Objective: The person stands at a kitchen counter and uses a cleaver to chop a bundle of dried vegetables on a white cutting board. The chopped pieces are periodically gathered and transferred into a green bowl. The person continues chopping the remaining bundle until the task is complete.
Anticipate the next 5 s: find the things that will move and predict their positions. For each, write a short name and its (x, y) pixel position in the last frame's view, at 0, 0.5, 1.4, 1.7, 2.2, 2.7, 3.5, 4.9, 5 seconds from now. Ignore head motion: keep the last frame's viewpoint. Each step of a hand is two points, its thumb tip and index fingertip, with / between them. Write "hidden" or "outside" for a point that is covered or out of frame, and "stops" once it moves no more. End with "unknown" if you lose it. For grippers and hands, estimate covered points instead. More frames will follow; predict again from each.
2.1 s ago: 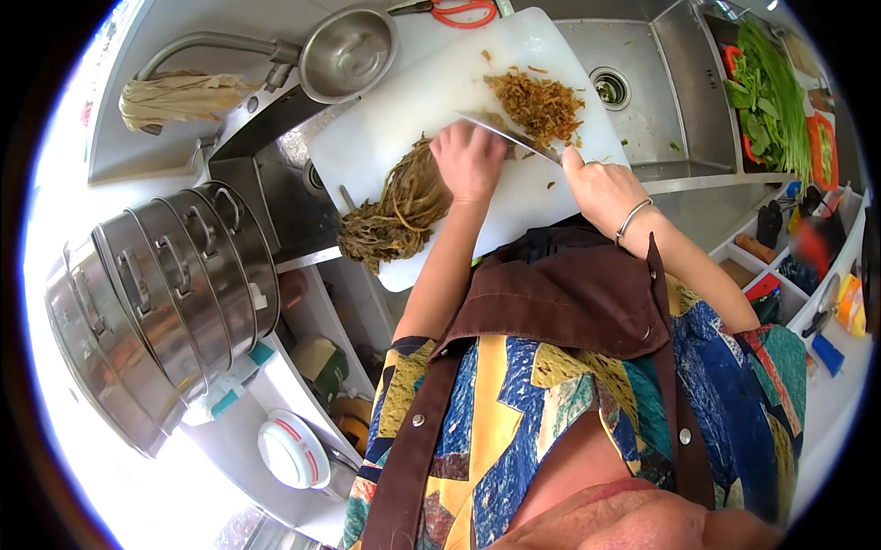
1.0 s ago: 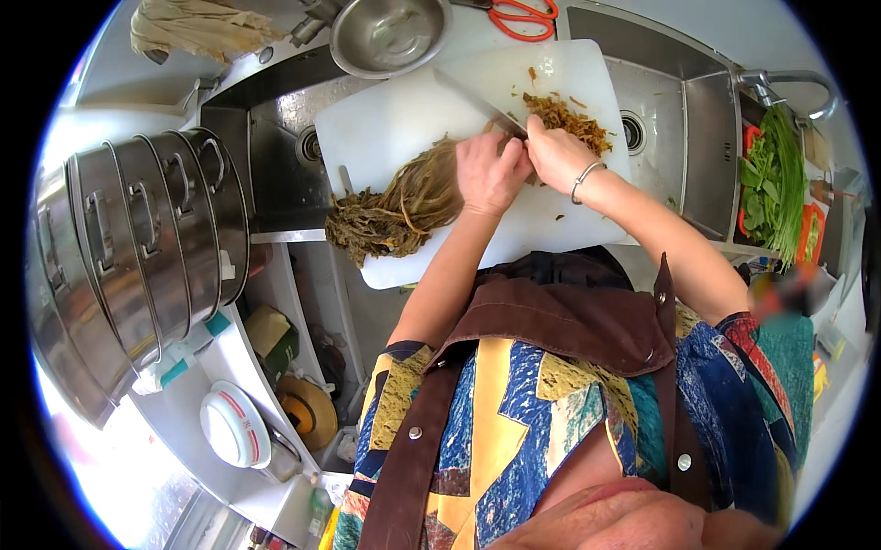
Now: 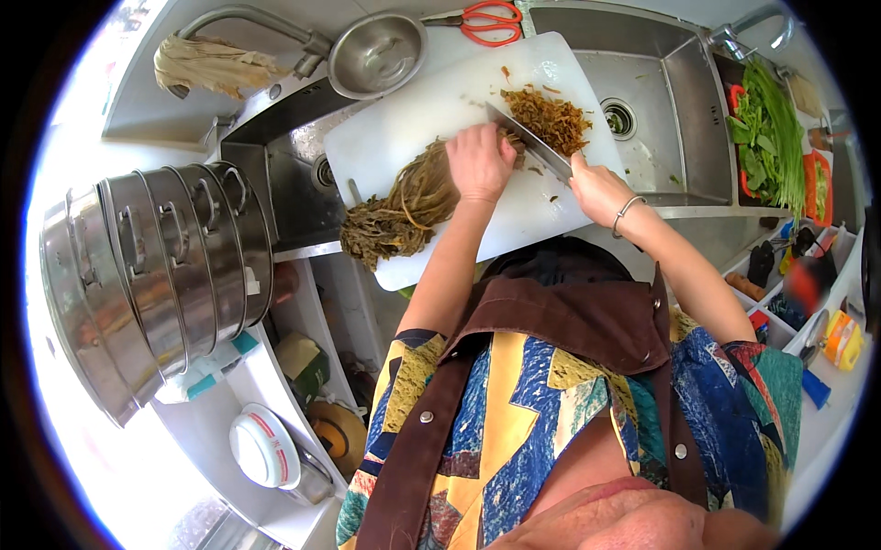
steel cleaver: (534, 146) (523, 128) (536, 153) (534, 150) (516, 132) (509, 132) (517, 140) (519, 119) (526, 121)
left hand: (502, 142)/(495, 128) (498, 137)/(493, 127) (504, 140)/(494, 136) (507, 147)/(499, 144) (507, 145)/(500, 144) (506, 146)/(499, 145) (506, 148)/(498, 143) (482, 145)/(471, 134) (496, 158)/(472, 121)
right hand: (572, 177)/(582, 172) (552, 163)/(562, 161) (593, 198)/(591, 186) (591, 190)/(590, 179) (564, 166)/(570, 159) (562, 166)/(564, 158) (568, 172)/(570, 162) (552, 162)/(563, 159) (558, 166)/(569, 163)

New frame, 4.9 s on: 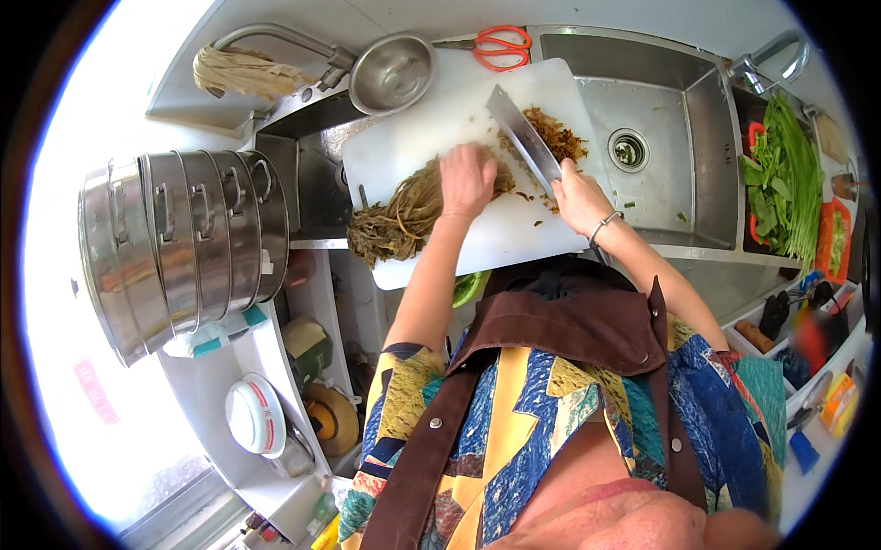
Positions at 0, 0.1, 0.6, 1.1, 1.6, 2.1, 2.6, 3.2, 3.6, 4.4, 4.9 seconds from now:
steel cleaver: (527, 140) (533, 143) (542, 152) (527, 175) (530, 171) (507, 119) (498, 111) (494, 109) (525, 161) (522, 166) (502, 133)
left hand: (491, 162)/(482, 150) (503, 176)/(483, 139) (508, 169)/(485, 129) (504, 165)/(488, 136) (509, 170)/(493, 142) (511, 167)/(496, 141) (512, 168)/(499, 141) (513, 177)/(494, 141) (510, 176)/(491, 137) (505, 177)/(487, 133) (511, 179)/(498, 143)
right hand: (554, 184)/(566, 182) (560, 189)/(571, 186) (560, 208)/(573, 199) (547, 236)/(554, 226) (553, 232)/(560, 223) (530, 165)/(540, 163) (524, 155)/(532, 150) (520, 154)/(527, 151) (556, 208)/(561, 200) (549, 221)/(558, 213) (535, 189)/(540, 180)

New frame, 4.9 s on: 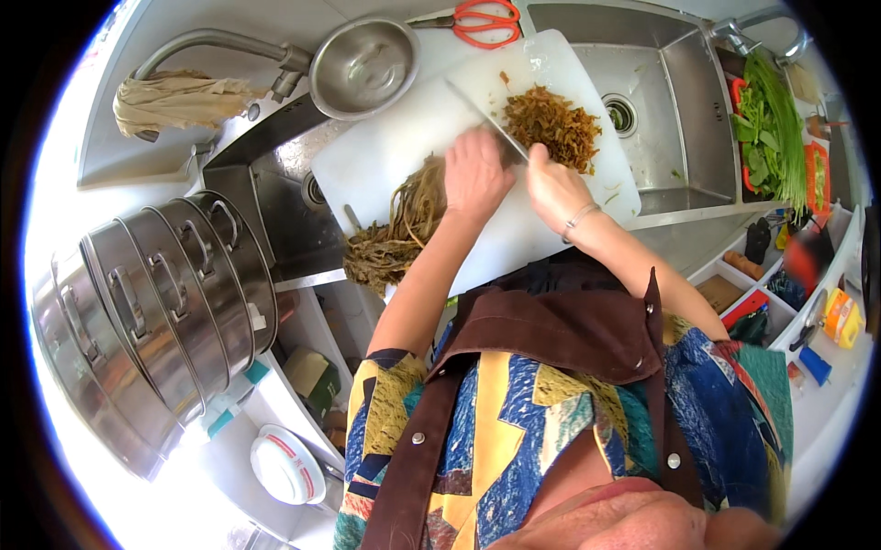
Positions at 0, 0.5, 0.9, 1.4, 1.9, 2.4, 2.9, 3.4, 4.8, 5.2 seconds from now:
steel cleaver: (493, 122) (512, 135) (504, 125) (486, 108) (502, 111) (548, 120) (545, 125) (546, 140) (512, 115) (462, 125)
bundle of dried vegetables: (410, 219) (414, 220) (409, 217) (408, 217) (410, 216) (407, 207) (444, 199) (444, 199) (444, 199) (407, 218)
left hand: (507, 170)/(487, 134) (508, 172)/(488, 134) (504, 165)/(485, 129) (501, 163)/(482, 128) (499, 168)/(481, 129) (500, 155)/(479, 131) (475, 121)/(465, 121) (471, 154)/(472, 146) (434, 110)/(416, 113) (444, 140)/(437, 139)
right hand: (540, 179)/(543, 168) (552, 184)/(558, 177) (545, 167)/(553, 160) (527, 157)/(536, 148) (532, 146)/(547, 149) (570, 168)/(578, 169) (568, 179)/(579, 177) (577, 196)/(588, 192) (569, 149)/(580, 141) (515, 123)/(507, 115)

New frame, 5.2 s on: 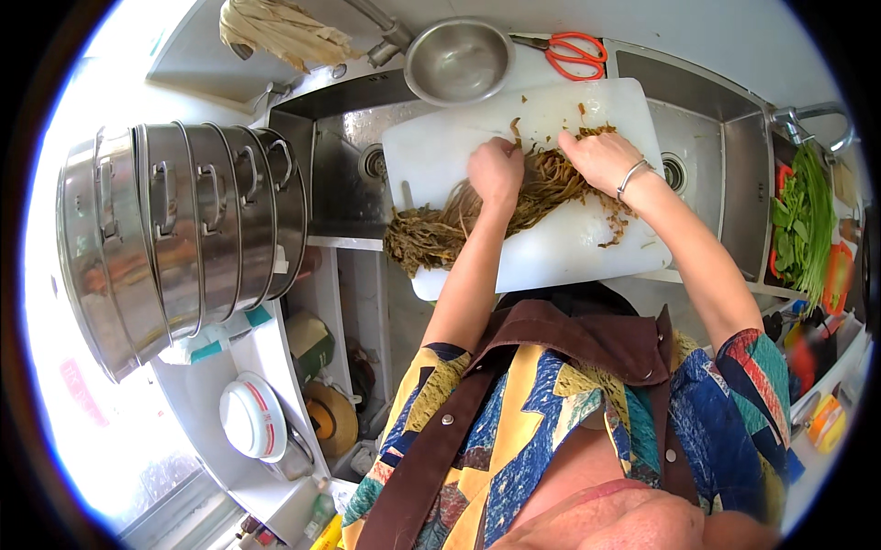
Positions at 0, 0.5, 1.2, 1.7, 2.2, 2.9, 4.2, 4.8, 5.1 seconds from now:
steel cleaver: (540, 143) (490, 151) (561, 112) (605, 104) (615, 131) (632, 207) (551, 199) (518, 155) (498, 139)
bundle of dried vegetables: (465, 210) (456, 224) (449, 224) (449, 224) (449, 224) (434, 231) (431, 237) (438, 238) (446, 243)
small brown stem scrap: (515, 129) (515, 129) (514, 129) (391, 274) hidden hidden hidden hidden hidden
left hand: (517, 152)/(509, 149) (518, 166)/(514, 171) (516, 131)/(506, 131) (409, 272)/(399, 273) (389, 285)/(362, 283) (551, 209)/(519, 161) (537, 215)/(534, 184) (545, 214)/(539, 181) (553, 209)/(541, 188)
right hand: (586, 156)/(581, 146) (551, 162)/(551, 154) (602, 173)/(612, 161) (631, 176)/(632, 169) (634, 197)/(637, 196) (632, 270)/(636, 267) (607, 248)/(609, 241) (573, 191)/(576, 186) (550, 171)/(562, 164)

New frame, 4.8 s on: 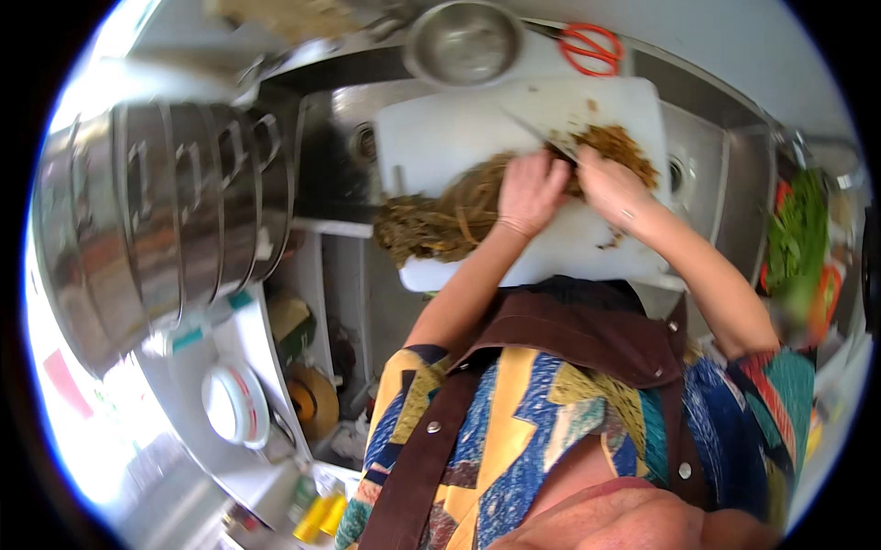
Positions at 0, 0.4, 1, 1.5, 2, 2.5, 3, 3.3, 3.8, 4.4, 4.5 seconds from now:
steel cleaver: (542, 136) (522, 118) (543, 102) (601, 142) (593, 158) (582, 172) (561, 106) (593, 155) (579, 146) (567, 122) (574, 138)
bundle of dried vegetables: (458, 210) (463, 214) (465, 184) (460, 198) (454, 196) (456, 193) (457, 189) stops
left hand: (562, 193)/(561, 163) (571, 190)/(562, 170) (584, 168)/(569, 157) (580, 183)/(567, 153) (552, 165)/(553, 149) (554, 167)/(556, 152) (565, 161)/(566, 149) (567, 161)/(567, 151) (562, 165)/(561, 148) (557, 175)/(559, 144) (556, 173)/(559, 142)
right hand: (593, 177)/(596, 172) (572, 155)/(583, 148) (591, 140)/(595, 128) (620, 185)/(626, 179) (610, 222)/(621, 218) (603, 227)/(613, 223) (585, 157)/(597, 158) (613, 196)/(623, 198) (600, 190)/(610, 189) (588, 173)/(597, 174) (593, 185)/(603, 187)

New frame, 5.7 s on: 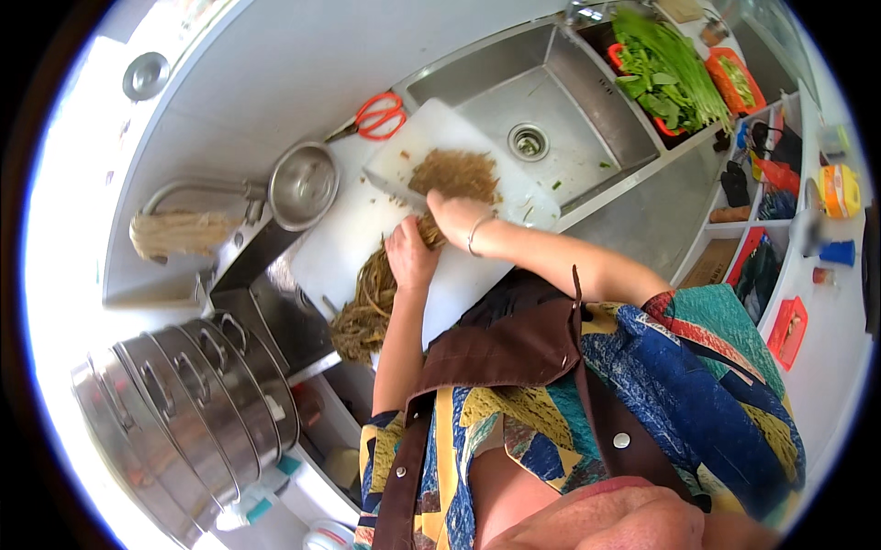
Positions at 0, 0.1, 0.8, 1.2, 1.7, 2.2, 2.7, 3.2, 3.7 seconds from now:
steel cleaver: (399, 191) (424, 209) (429, 197) (431, 191) (432, 188) (423, 218) (438, 214) (379, 218) (355, 210)
left hand: (435, 240)/(417, 220) (432, 241)/(415, 221) (434, 242)/(409, 218) (431, 235)/(403, 214) (423, 230)/(408, 219) (427, 229)/(416, 218) (432, 229)/(425, 220) (431, 227)/(420, 221) (420, 229)/(409, 226)
right hand: (446, 216)/(446, 208) (465, 231)/(463, 221) (469, 228)/(469, 219) (468, 226)/(468, 219) (489, 217)/(478, 205) (494, 231)/(482, 220) (497, 219)/(491, 209) (440, 212)/(432, 202) (394, 213)/(409, 215)

